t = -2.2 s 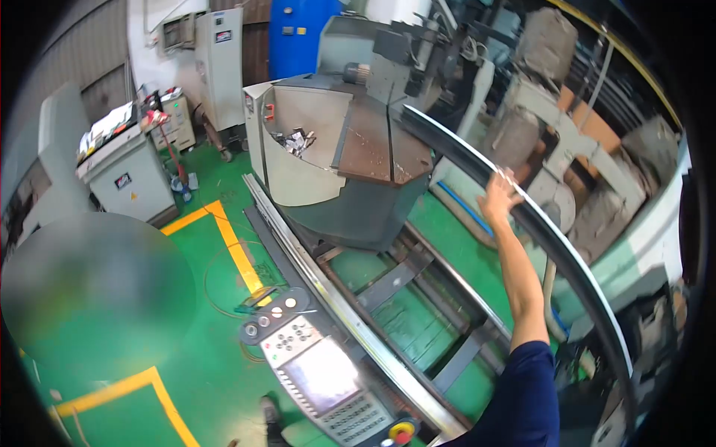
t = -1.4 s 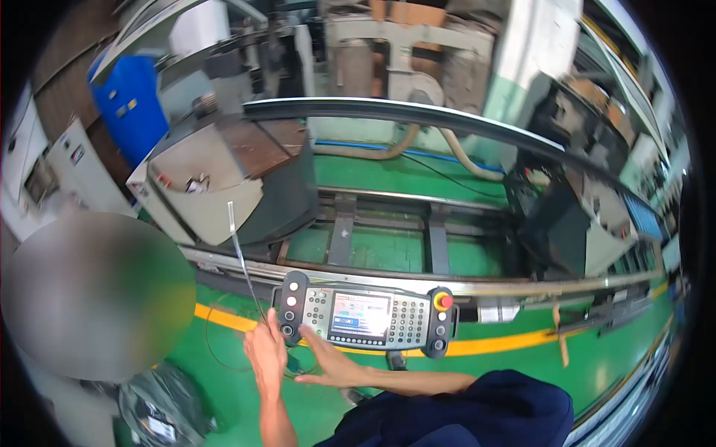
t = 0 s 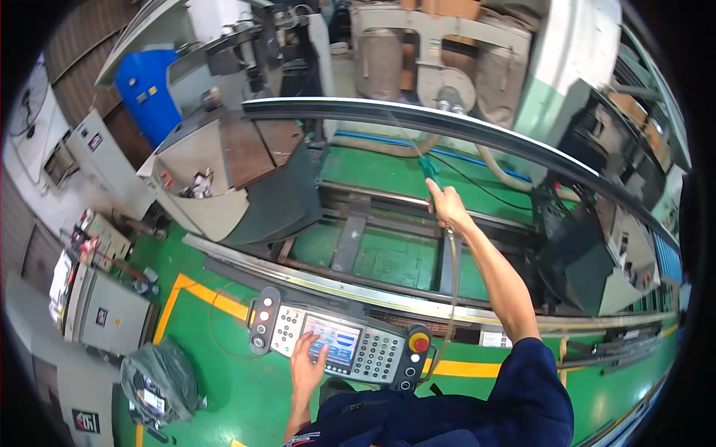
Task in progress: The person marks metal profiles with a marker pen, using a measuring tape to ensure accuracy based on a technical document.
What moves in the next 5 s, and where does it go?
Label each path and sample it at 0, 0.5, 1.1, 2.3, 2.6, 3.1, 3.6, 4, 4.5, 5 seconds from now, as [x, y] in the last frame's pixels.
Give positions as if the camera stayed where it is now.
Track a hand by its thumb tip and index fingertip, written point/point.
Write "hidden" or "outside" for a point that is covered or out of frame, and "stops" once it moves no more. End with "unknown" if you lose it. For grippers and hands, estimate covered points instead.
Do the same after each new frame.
long black metal profile with white strip: [481, 132] [481, 132] [481, 132] [481, 132] [481, 132] [481, 132] [535, 164] [523, 177] [522, 175] [514, 167]
green air blow gun with hose: [430, 171] [347, 186] [262, 105] [592, 266] [629, 304] [635, 303] [649, 254] [652, 224] [644, 212] [644, 225]
left hand: [326, 347]/[317, 337] [246, 320]/[240, 321] [259, 315]/[257, 311] unknown
right hand: [427, 181]/[430, 206] [346, 199]/[363, 229] [262, 114]/[279, 128] unknown

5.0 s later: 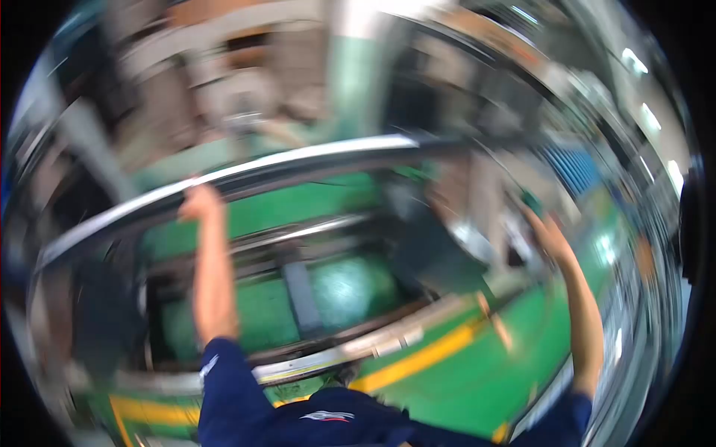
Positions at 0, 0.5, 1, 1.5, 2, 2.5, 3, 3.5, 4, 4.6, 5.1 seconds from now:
long black metal profile with white strip: [319, 162] [249, 172] [231, 184] [301, 114] stops
green air blow gun with hose: [530, 205] [510, 221] [438, 197] [302, 340] [434, 293] [500, 314] outside outside outside outside outside
left hand: [195, 169]/[194, 200] [174, 174]/[172, 220] [181, 212]/[193, 210] [377, 345]/[384, 351] [349, 434]/[342, 424] outside outside unknown
right hand: [530, 216]/[530, 233] [508, 235]/[513, 251] [447, 207]/[458, 232] [316, 352]/[352, 357] [426, 318]/[420, 325] [493, 321]/[486, 340] outside outside outside outside outside

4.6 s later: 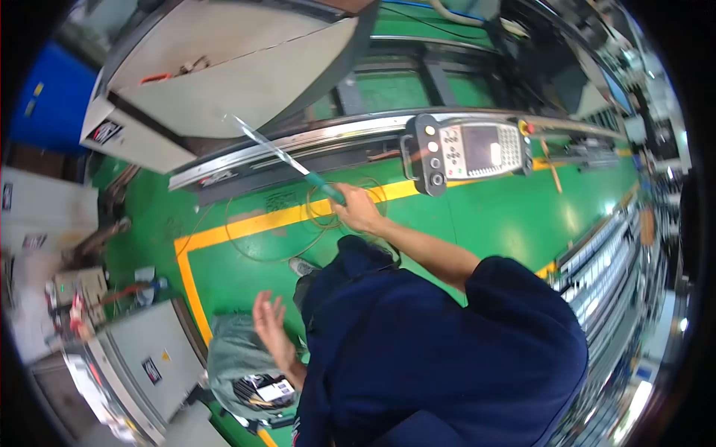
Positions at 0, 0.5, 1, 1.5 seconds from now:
green air blow gun with hose: [324, 188] [422, 165] [394, 182] [394, 182]
left hand: [265, 304]/[263, 292] [156, 244]/[157, 237] [184, 157]/[180, 149] [115, 60]/[113, 54]
right hand: [336, 199]/[342, 186] [411, 175]/[437, 157] [418, 182]/[451, 189] outside

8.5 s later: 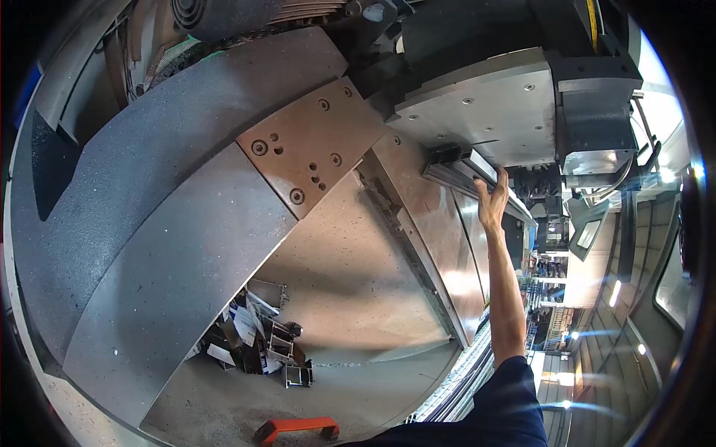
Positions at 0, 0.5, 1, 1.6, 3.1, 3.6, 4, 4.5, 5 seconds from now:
long black metal profile with white strip: hidden hidden [516, 211] [492, 168] [492, 168] [499, 175] [500, 175] [498, 176] [491, 176]

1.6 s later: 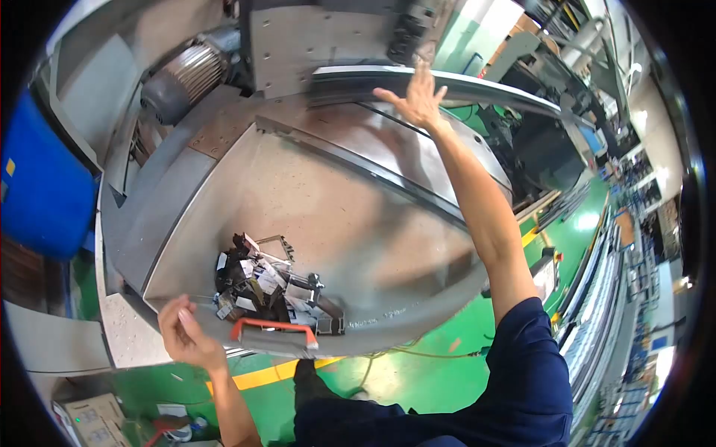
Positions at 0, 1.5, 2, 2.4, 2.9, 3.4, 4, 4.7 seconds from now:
long black metal profile with white strip: [487, 92] [487, 92] [501, 89] [503, 89] [503, 91] [499, 96] [495, 102] [493, 101]
right hand: [378, 95]/[426, 65] [571, 180]/[575, 159] [536, 110]/[538, 100] stops

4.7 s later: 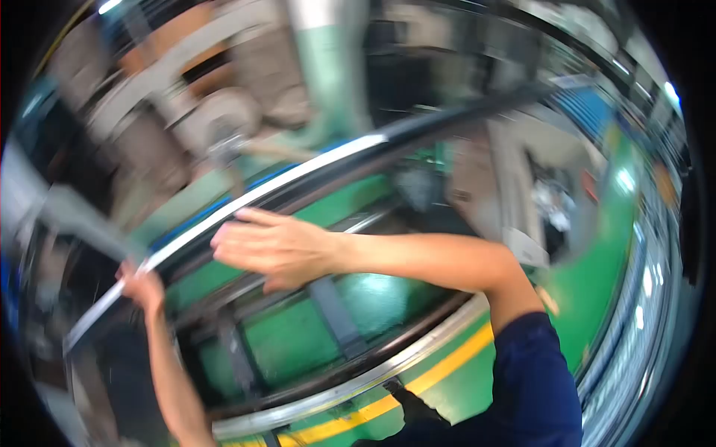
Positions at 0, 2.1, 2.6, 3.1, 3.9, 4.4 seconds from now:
long black metal profile with white strip: [291, 187] hidden hidden hidden [164, 270] [142, 301]

